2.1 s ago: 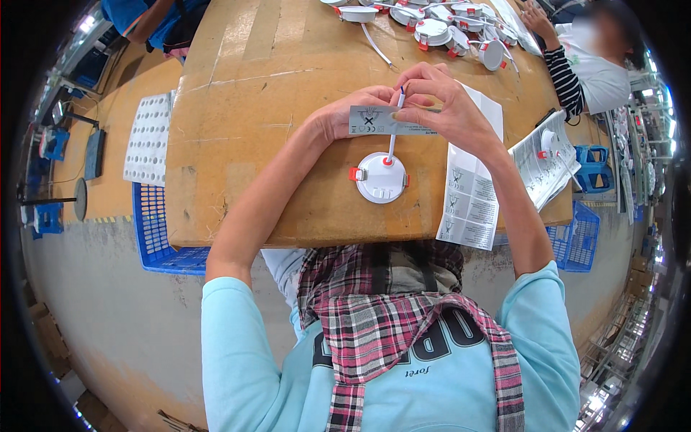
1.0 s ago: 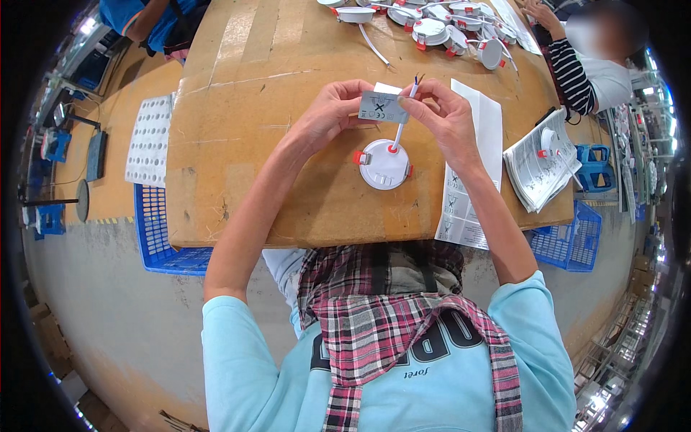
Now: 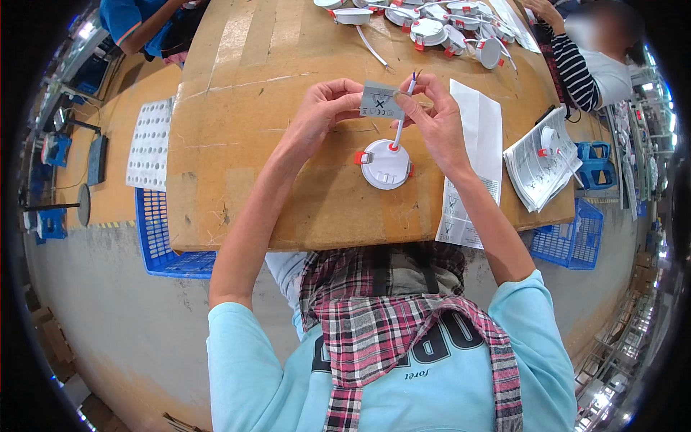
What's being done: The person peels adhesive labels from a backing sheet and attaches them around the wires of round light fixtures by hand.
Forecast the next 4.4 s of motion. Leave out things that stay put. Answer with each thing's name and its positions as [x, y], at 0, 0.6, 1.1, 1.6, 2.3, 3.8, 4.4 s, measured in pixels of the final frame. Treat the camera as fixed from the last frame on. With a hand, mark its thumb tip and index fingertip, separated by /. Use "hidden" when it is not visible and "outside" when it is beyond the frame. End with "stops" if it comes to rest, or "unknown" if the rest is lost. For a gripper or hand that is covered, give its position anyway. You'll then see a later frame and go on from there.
round white light fixture with wire and red clips: [385, 164] [388, 163] [390, 164] [391, 164] [396, 165] [397, 167] [406, 164]
silver printed adhesive label: [382, 102] [385, 101] [388, 99] [389, 99] [393, 101] [400, 104] [405, 102]
left hand: [363, 94]/[368, 98] [364, 95]/[370, 99] [370, 94]/[377, 96] [371, 97]/[378, 96] [379, 93]/[383, 98] [389, 94]/[387, 95] [415, 174]/[396, 128]
right hand: [398, 97]/[402, 89] [403, 93]/[406, 88] [406, 93]/[409, 87] [404, 97]/[412, 85] [405, 99]/[415, 82] [411, 109]/[412, 118] [423, 95]/[423, 114]

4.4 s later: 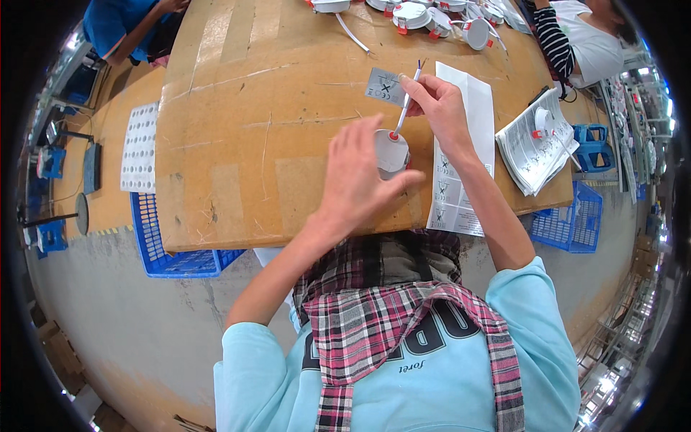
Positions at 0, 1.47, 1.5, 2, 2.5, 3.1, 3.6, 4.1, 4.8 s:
round white light fixture with wire and red clips: [390, 152] [325, 190] [324, 190] [328, 188] [225, 131] [214, 135] stops
silver printed adhesive label: [385, 87] [381, 120] [381, 120] [383, 114] [206, 76] [201, 82] stops
round white light fixture with wire and red clips: [330, 5] [330, 5] [330, 5] [330, 5] [330, 5] [337, 42] [358, 141] [361, 152] [355, 148]
left hand: [401, 162]/[378, 115] [268, 178]/[333, 151] [267, 180]/[333, 151] [268, 174]/[338, 150] [247, 133]/[220, 108] [301, 124]/[280, 86] [379, 125]/[374, 112] [377, 166]/[363, 125] [367, 161]/[343, 116]
right hand: [405, 80]/[407, 99] [362, 104]/[366, 105] [364, 107]/[366, 105] [376, 110]/[366, 98] [380, 47]/[373, 38] [373, 57]/[361, 56] [387, 80]/[366, 86] [391, 62]/[376, 77] [459, 96]/[453, 85]

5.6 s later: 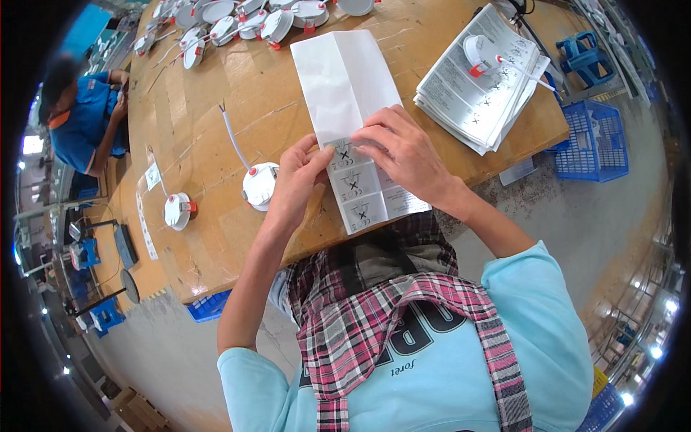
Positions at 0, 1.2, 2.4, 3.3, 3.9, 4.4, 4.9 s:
silver printed adhesive label: [351, 154] [341, 161] [473, 104] [314, 148] [258, 164] [253, 158] [244, 150]
white label backing sheet: [356, 127] [347, 140] [347, 145] [336, 161] stops
left hand: [333, 147]/[342, 144] [307, 142]/[323, 142] [317, 146]/[299, 134] [265, 175]/[271, 163] [200, 165]/[232, 141] [239, 162]/[244, 144] [241, 153]/[244, 156]
right hand: [365, 148]/[365, 138] [335, 150]/[347, 137] [485, 68]/[485, 69] [345, 125]/[348, 123] [278, 134]/[280, 118] [268, 133]/[270, 110] [276, 128]/[287, 120]

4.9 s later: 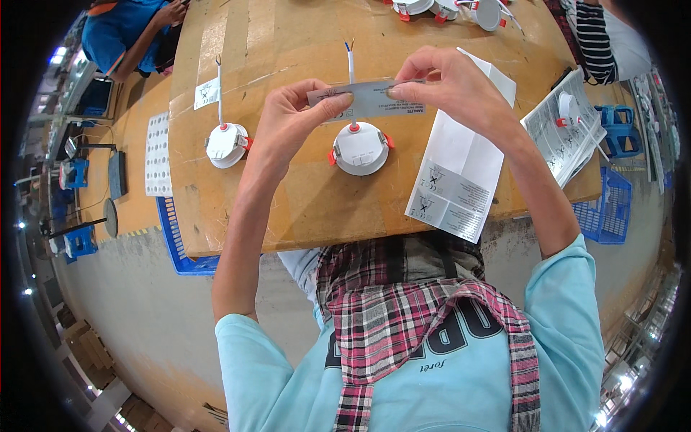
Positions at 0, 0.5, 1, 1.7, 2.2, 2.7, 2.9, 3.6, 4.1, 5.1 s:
round white light fixture with wire and red clips: [360, 149] [360, 149] [360, 149] [371, 144] [371, 143] [381, 147] [385, 155] [369, 154] [371, 145] [371, 141]
silver printed adhesive label: [365, 99] [361, 79] [359, 81] [363, 78] [377, 72] [378, 73] [378, 81] [371, 89] [372, 74] [379, 62]
left hand: [348, 102]/[341, 107] [338, 75]/[341, 78] [334, 77]/[339, 78] [340, 72]/[350, 73] [365, 114]/[326, 86] [397, 156]/[375, 122] [398, 161]/[377, 127] [386, 60]/[413, 64] [363, 66]/[376, 62] [357, 61]/[368, 59]
right hand: [397, 93]/[401, 90] [389, 73]/[385, 64] [388, 74]/[385, 61] [381, 66]/[386, 55] [375, 66]/[385, 67] [377, 65]/[389, 69] [381, 71]/[391, 76] [387, 84]/[391, 73] [392, 75]/[393, 64] [401, 59]/[400, 50]

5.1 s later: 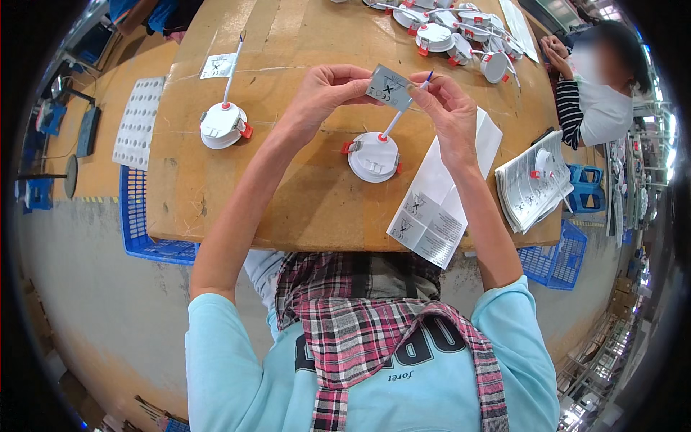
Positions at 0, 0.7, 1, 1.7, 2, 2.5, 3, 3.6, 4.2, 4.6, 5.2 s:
round white light fixture with wire and red clips: [374, 157] [374, 156] [379, 153] [382, 157] [377, 150] [391, 163] [395, 163] [379, 151] [363, 144] stops
silver printed adhesive label: [390, 87] [388, 88] [393, 87] [407, 86] [403, 96] [390, 106] [391, 110] [405, 120] [425, 147] [402, 135] [399, 100]
left hand: [371, 81]/[380, 82] [372, 82]/[379, 84] [376, 82]/[381, 82] [395, 93]/[396, 92] [379, 81]/[380, 80] [390, 90]/[395, 93] [386, 95]/[394, 93] [390, 119]/[384, 118] [368, 100]/[362, 76] [395, 124]/[387, 124] [378, 81]/[378, 84]
right hand: [411, 90]/[411, 82] [412, 90]/[411, 84] [413, 91]/[413, 83] [405, 98]/[415, 109] [430, 117]/[435, 129] [462, 115]/[453, 97] [410, 121]/[411, 105] [419, 119]/[435, 110] [431, 155]/[437, 148] [424, 144]/[419, 124] [427, 111]/[425, 111]

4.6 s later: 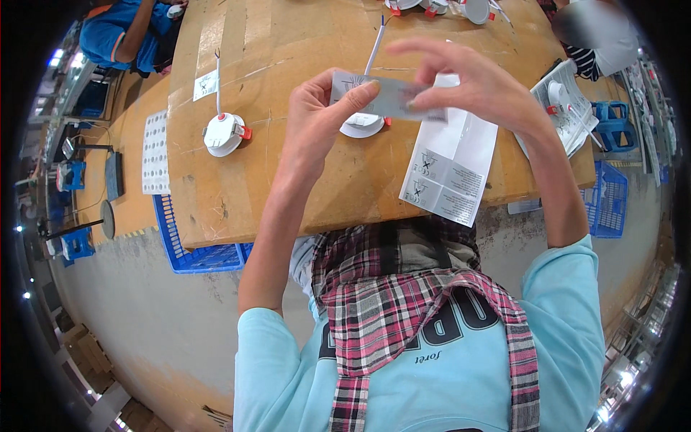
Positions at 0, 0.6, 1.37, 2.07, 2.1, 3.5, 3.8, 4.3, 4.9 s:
round white light fixture with wire and red clips: [363, 121] [363, 121] [363, 121] [363, 121] [363, 121] [350, 115] [355, 110] [362, 109] [368, 112]
silver printed adhesive label: [389, 97] [382, 64] [381, 56] [383, 58] [383, 58] [389, 66] [384, 55] [377, 47] [368, 45]
left hand: [374, 87]/[371, 90] [354, 52]/[358, 55] [353, 43]/[361, 45] [356, 46]/[364, 46] [355, 45]/[364, 46] [372, 48]/[376, 47] [364, 43]/[369, 43] [354, 39]/[359, 38] [349, 40]/[353, 40]
right hand: [413, 100]/[406, 81] [412, 66]/[413, 68] [410, 58]/[412, 52] [409, 64]/[413, 55] [409, 64]/[413, 55] [390, 49]/[391, 56] [422, 32]/[384, 47] [367, 82]/[357, 70] [370, 85]/[360, 75]

